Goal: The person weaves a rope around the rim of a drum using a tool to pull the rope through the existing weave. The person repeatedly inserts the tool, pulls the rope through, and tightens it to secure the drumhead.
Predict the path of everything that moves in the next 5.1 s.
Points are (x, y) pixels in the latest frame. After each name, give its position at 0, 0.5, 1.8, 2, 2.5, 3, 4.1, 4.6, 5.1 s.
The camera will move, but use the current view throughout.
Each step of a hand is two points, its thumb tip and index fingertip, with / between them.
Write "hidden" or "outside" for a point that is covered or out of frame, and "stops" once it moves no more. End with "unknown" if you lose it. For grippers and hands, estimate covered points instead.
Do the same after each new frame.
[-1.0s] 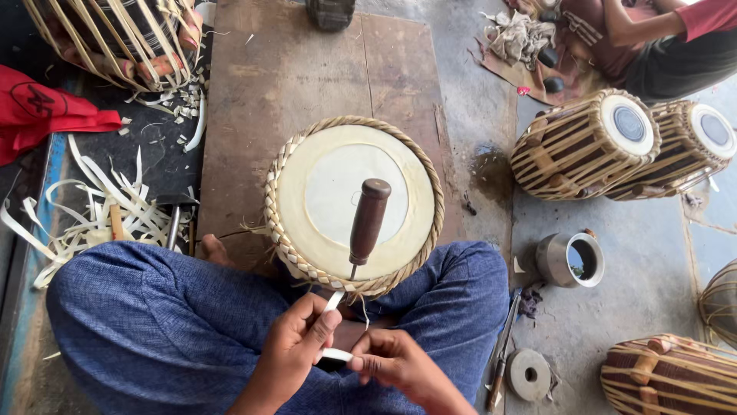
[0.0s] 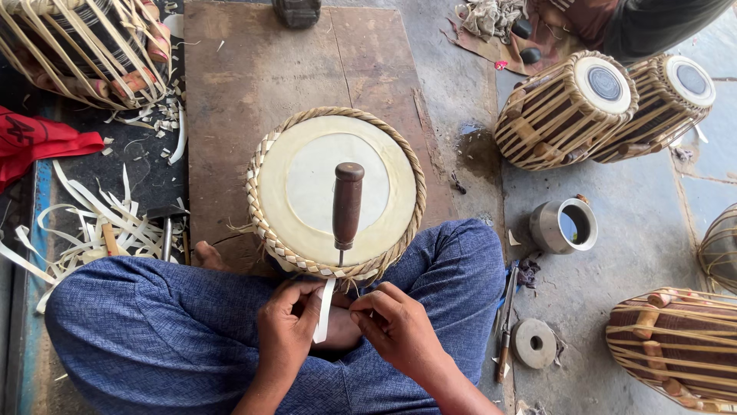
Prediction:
awl with wooden handle: (347, 209) (347, 209) (367, 218) (354, 211) (519, 176) (442, 216) (352, 206) (349, 216) (349, 216)
pale rawhide lacing strip: (325, 309) (327, 309) (333, 305) (333, 303) (424, 255) (385, 234) hidden (340, 253) (340, 253)
pale rawhide lacing strip: (360, 301) (360, 301) (360, 301) (360, 301) (360, 301) (360, 301) (360, 301) (351, 296) (341, 296)
left hand: (322, 291)/(320, 284) (325, 291)/(321, 287) (330, 285)/(310, 272) (339, 282)/(337, 259) (351, 284)/(347, 258) (357, 257)/(346, 261) (349, 245)/(340, 245) (346, 292)/(338, 292) (350, 306)/(331, 302)
right hand: (354, 316)/(356, 310) (352, 313)/(353, 304) (357, 195)/(358, 169) (337, 204)/(349, 179) (468, 158)/(511, 129) (444, 202)/(457, 157) (355, 175)/(352, 194) (351, 316)/(348, 313) (358, 318)/(364, 310)

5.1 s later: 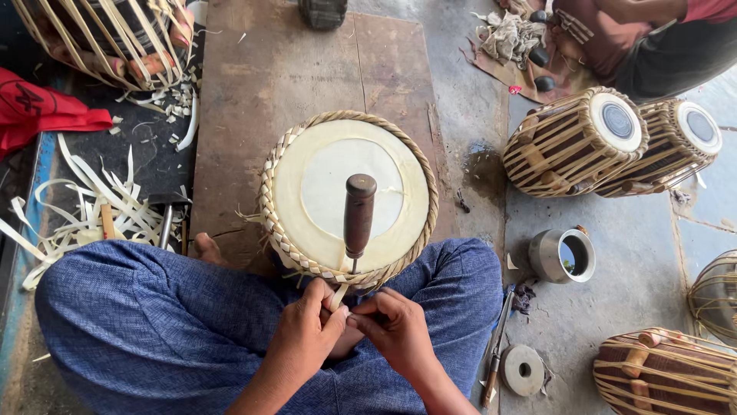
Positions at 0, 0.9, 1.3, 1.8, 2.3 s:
awl with wooden handle: (358, 218) (358, 218) (358, 218) (374, 222) (493, 158)
pale rawhide lacing strip: (339, 297) (338, 291) (342, 298) (346, 299) (365, 216)
left hand: (346, 309)/(328, 302) (344, 296)/(329, 298) (364, 305)/(336, 291) (358, 307)/(337, 295) (365, 295)/(350, 267)
right hand: (353, 321)/(359, 314) (371, 286)/(374, 276) (364, 241)/(391, 204) (363, 199)/(364, 176) (527, 122)/(495, 144)

